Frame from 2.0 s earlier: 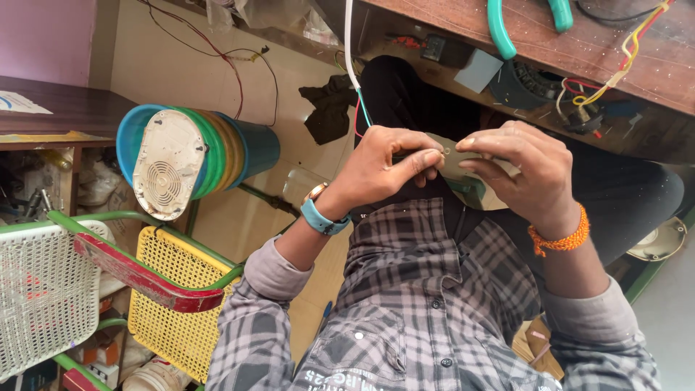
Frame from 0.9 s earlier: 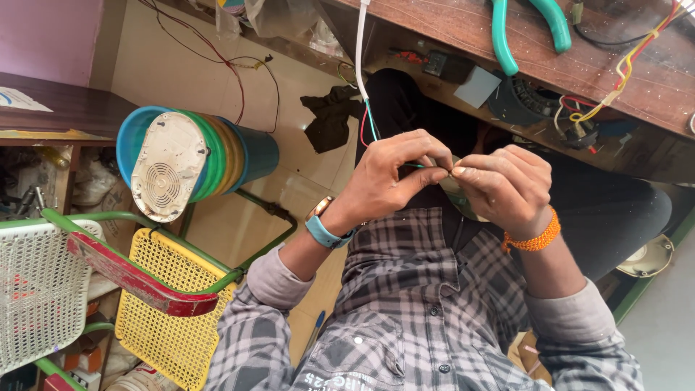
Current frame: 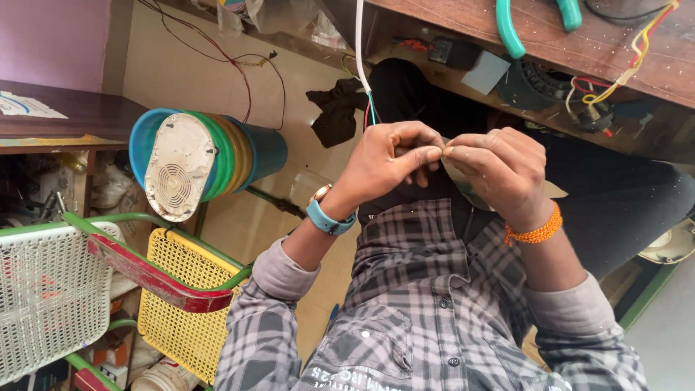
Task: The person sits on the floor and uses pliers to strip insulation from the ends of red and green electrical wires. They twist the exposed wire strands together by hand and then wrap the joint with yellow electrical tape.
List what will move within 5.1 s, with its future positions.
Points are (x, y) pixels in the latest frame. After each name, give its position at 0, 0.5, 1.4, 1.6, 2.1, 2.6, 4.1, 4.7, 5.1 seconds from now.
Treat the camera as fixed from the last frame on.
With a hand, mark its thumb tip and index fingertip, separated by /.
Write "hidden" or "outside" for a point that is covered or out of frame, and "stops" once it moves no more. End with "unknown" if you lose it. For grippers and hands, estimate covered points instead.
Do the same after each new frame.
left hand: (435, 152)/(441, 150) (429, 157)/(446, 141) (442, 161)/(443, 152) (438, 158)/(442, 144) (441, 150)/(440, 139) (450, 169)/(451, 142) (449, 143)/(456, 139) (440, 158)/(440, 146) (445, 159)/(444, 153)
right hand: (443, 155)/(455, 150) (444, 151)/(448, 149) (451, 154)/(457, 150) (450, 153)/(450, 149) (454, 150)/(456, 145) (459, 161)/(474, 159) (462, 141)/(473, 139) (462, 148)/(475, 147) (469, 153)/(479, 147)

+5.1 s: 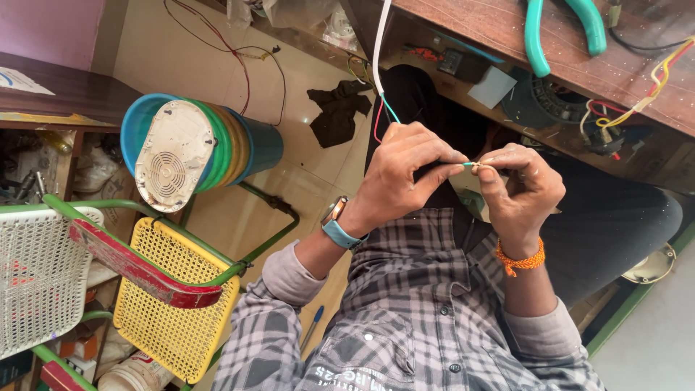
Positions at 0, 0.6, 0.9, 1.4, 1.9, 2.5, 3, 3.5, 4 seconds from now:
left hand: (459, 171)/(459, 164) (455, 168)/(463, 158) (457, 172)/(464, 163) (454, 168)/(458, 153) (448, 160)/(456, 158) (457, 175)/(464, 170) (458, 163)/(458, 154) (457, 159)/(465, 160) (463, 156)/(463, 144)
right hand: (480, 166)/(489, 161) (472, 167)/(477, 165) (470, 174)/(471, 174) (471, 166)/(470, 169) (458, 162)/(471, 158) (471, 180)/(467, 186) (468, 158)/(487, 155) (481, 166)/(478, 173) (469, 159)/(496, 145)

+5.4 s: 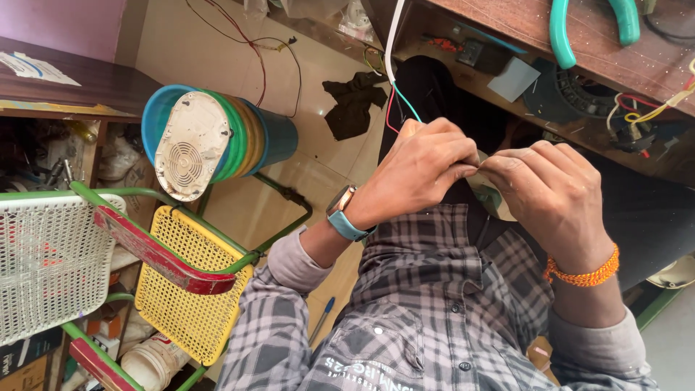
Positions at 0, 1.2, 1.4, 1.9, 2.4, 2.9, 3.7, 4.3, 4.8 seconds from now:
white cable with red and green wires: (393, 85) (383, 81) (393, 76) (382, 69) stops
yellow electrical tape roll: hidden hidden hidden outside outside (489, 184) (471, 195) (469, 184) (474, 176)
left hand: (473, 173)/(467, 168) (486, 151)/(478, 134) (416, 44)/(400, 25) outside outside (464, 190)/(478, 188) (442, 184)/(448, 168) (466, 183)/(470, 162) (448, 191)/(459, 151)
right hand: (486, 171)/(495, 164) (509, 144)/(503, 141) (516, 142)/(503, 141) unknown

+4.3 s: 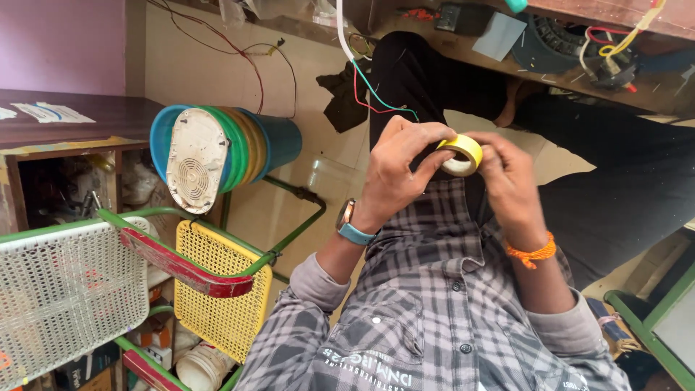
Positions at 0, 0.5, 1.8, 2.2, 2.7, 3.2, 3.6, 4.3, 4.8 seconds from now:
yellow electrical tape roll: (459, 154) (467, 146) (474, 140) (475, 142) (472, 138) (469, 143) (472, 140) (475, 146) (451, 165)
left hand: (452, 153)/(450, 132) (438, 164)/(444, 123) (458, 151)/(454, 135) (454, 143)/(450, 136) (452, 145)/(451, 132) (448, 146)/(445, 136) (449, 119)/(450, 108) (450, 104)/(457, 107) (434, 157)/(432, 150)
right hand: (481, 148)/(461, 140) (485, 137)/(463, 130) (455, 161)/(483, 135) (454, 161)/(481, 136) (456, 159)/(480, 138) (450, 162)/(471, 147) (459, 158)/(479, 138) (460, 166)/(478, 150) (437, 187)/(455, 171)

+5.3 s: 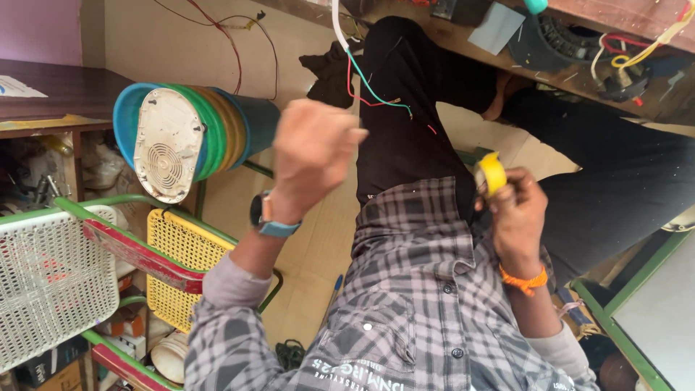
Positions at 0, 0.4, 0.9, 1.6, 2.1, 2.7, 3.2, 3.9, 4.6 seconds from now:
white cable with red and green wires: (347, 50) (342, 49) (375, 57) (359, 54) (352, 54) (352, 54) (357, 58) stops
yellow electrical tape roll: (490, 175) (498, 173) (482, 110) (442, 109) (435, 112) (432, 85) (443, 113) (447, 106) (449, 99)
left hand: (355, 137)/(347, 130) (405, 108)/(402, 105) (455, 108)/(463, 53) (432, 106)/(436, 82) (425, 94)/(426, 81) (427, 104)/(429, 90) (439, 114)/(438, 101) (440, 110)/(446, 99) (433, 105)/(437, 92)
right hand: (496, 186)/(490, 180) (525, 173)/(505, 174) (486, 120)/(479, 113) (440, 124)/(442, 113) (437, 124)/(434, 113) (450, 118)/(460, 99) (458, 115)/(463, 108) (468, 109)/(466, 110) (442, 124)/(462, 95)

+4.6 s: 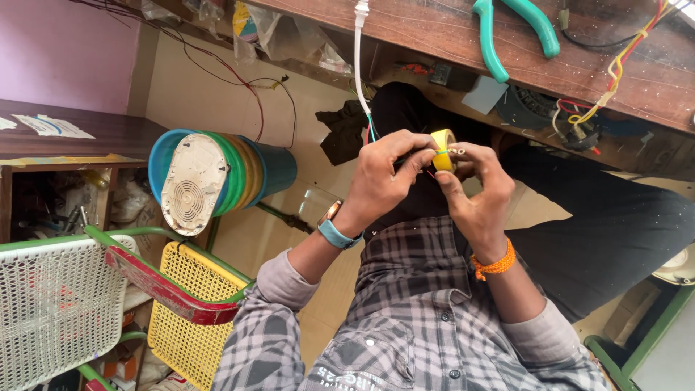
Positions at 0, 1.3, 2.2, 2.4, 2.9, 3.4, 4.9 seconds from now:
yellow electrical tape roll: (442, 150) (440, 159) (437, 173) (436, 157) (451, 144) (439, 161) (433, 159)
left hand: (429, 154)/(431, 143) (431, 168)/(437, 155) (436, 167)/(434, 157) (426, 157)/(426, 148) (421, 174)/(423, 162) (421, 162)/(427, 141) (414, 140)/(419, 132)
right hand: (437, 170)/(454, 147) (446, 163)/(456, 159) (442, 173)/(459, 142) (427, 193)/(462, 137) (433, 182)/(458, 143) (429, 184)/(472, 145) (425, 184)/(449, 148)

